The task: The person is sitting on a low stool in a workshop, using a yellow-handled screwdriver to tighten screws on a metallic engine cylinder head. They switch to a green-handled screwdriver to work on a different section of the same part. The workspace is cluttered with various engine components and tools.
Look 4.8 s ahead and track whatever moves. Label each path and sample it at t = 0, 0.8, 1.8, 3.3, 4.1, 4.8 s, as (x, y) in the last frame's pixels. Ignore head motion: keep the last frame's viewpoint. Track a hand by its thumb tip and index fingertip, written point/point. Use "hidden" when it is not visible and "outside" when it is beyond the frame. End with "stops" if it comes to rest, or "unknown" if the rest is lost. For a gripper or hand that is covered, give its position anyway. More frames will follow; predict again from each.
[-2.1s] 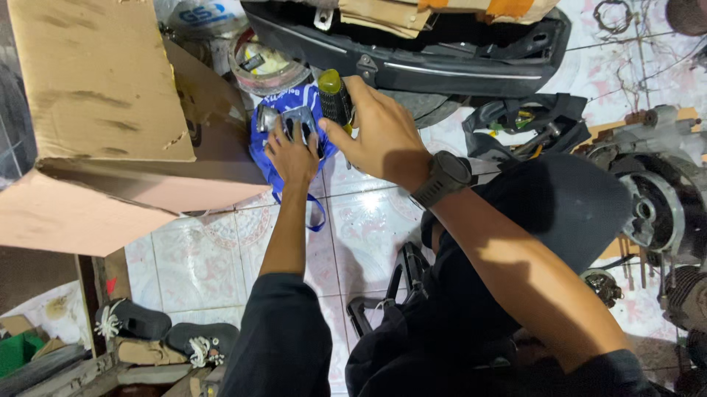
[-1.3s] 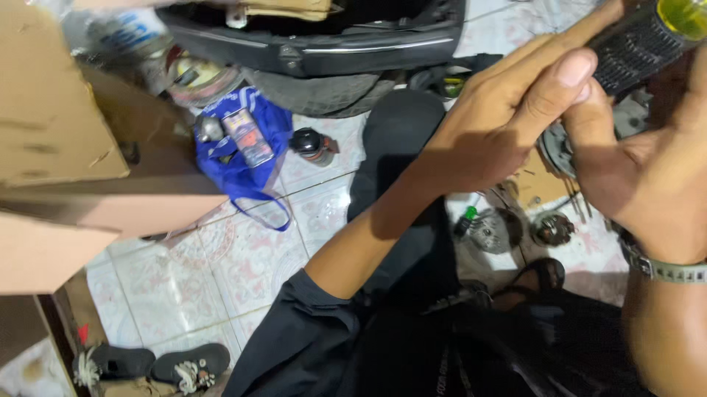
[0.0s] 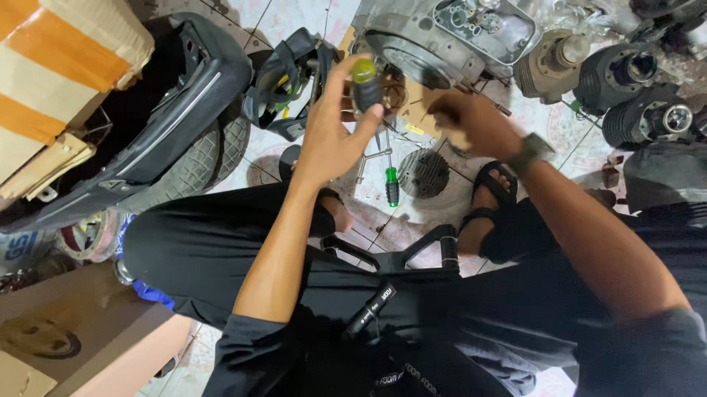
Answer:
yellow and black screwdriver: (368, 90) (361, 76) outside outside outside outside
left hand: (380, 109)/(368, 57) (373, 89)/(356, 48) outside outside outside (444, 15)/(469, 3)
right hand: (448, 122)/(430, 114) (419, 124)/(426, 113) (540, 59)/(546, 43) outside outside outside

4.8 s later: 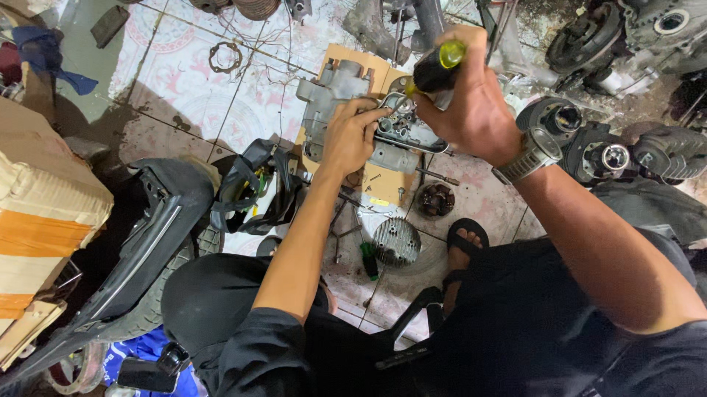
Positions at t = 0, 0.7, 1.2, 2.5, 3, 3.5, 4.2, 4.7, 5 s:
yellow and black screwdriver: (432, 73) (430, 78) (423, 83) (421, 90) (421, 90) (423, 90) (427, 92) (416, 93) (420, 89)
right hand: (418, 91)/(444, 42) (417, 98)/(437, 51) (411, 101)/(431, 58) (420, 96)/(416, 66) (419, 95)/(422, 61) (418, 97)/(436, 68) (410, 93)/(429, 74) (418, 101)/(427, 90) (405, 92)/(432, 74)

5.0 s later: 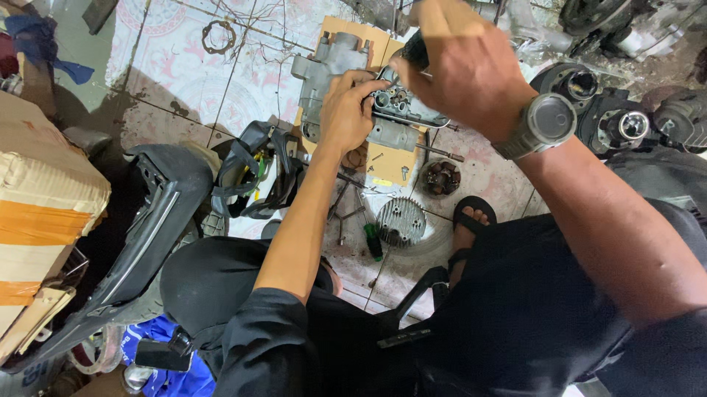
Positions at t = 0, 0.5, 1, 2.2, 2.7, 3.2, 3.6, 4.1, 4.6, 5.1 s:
right hand: (397, 57)/(424, 34) (416, 63)/(409, 26) (416, 65)/(411, 27) (412, 61)/(426, 43) (395, 58)/(435, 14) (411, 65)/(432, 46) (390, 58)/(430, 16) (400, 63)/(431, 40) (411, 63)/(428, 39) (405, 61)/(427, 41)

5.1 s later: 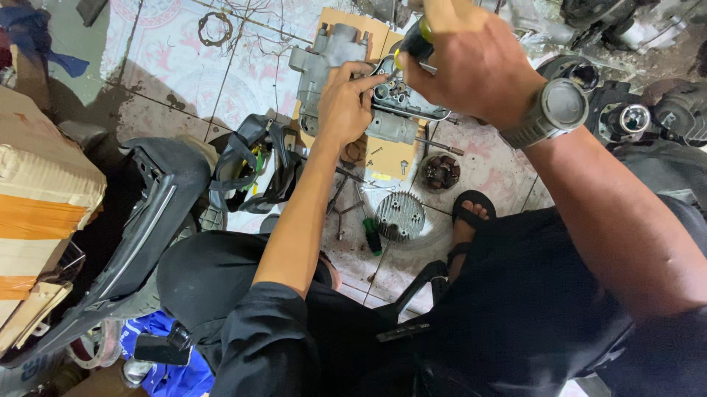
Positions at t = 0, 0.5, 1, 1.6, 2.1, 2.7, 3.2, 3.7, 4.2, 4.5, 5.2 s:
right hand: (405, 50)/(427, 29) (388, 54)/(421, 21) (406, 50)/(407, 25) (400, 46)/(420, 10) (386, 52)/(433, 11) (408, 51)/(424, 23) (407, 52)/(422, 19) (393, 61)/(427, 50) (400, 50)/(430, 28) (395, 55)/(426, 36) (394, 57)/(427, 25)

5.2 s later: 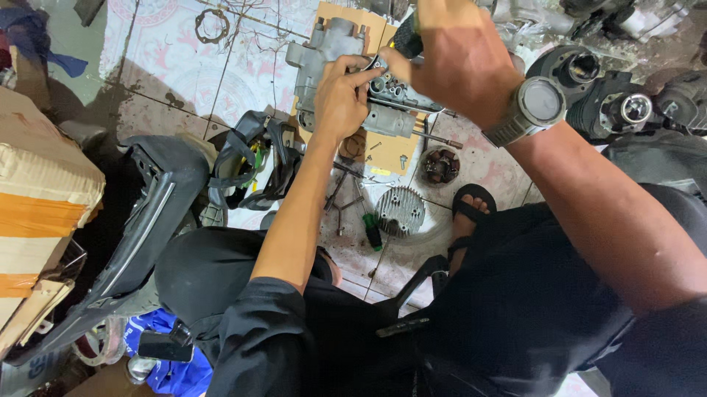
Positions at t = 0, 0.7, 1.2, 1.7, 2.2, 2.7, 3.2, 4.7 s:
right hand: (388, 48)/(420, 14) (384, 49)/(423, 29) (409, 42)/(417, 24) (389, 48)/outside (392, 48)/(401, 13) (393, 57)/(407, 20) (387, 39)/(429, 25) (401, 53)/(411, 30)

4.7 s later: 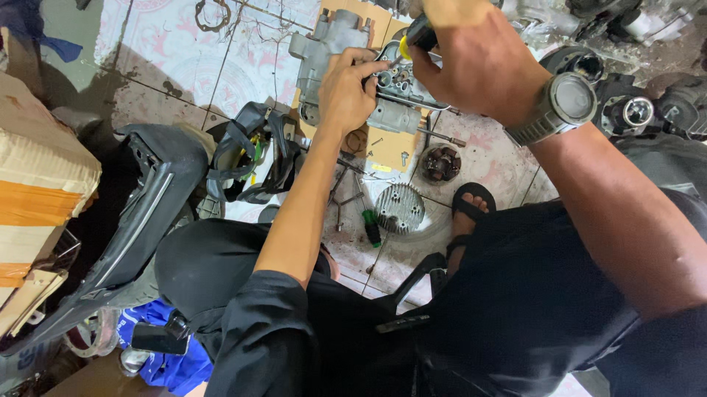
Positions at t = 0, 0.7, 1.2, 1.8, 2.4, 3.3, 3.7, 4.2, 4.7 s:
right hand: (414, 45)/(425, 21) (403, 36)/(441, 15) (418, 41)/(433, 23) (418, 41)/(431, 12) (401, 39)/(429, 13) (400, 38)/(443, 7) (406, 42)/(428, 0) (409, 37)/outside (380, 42)/(430, 1)

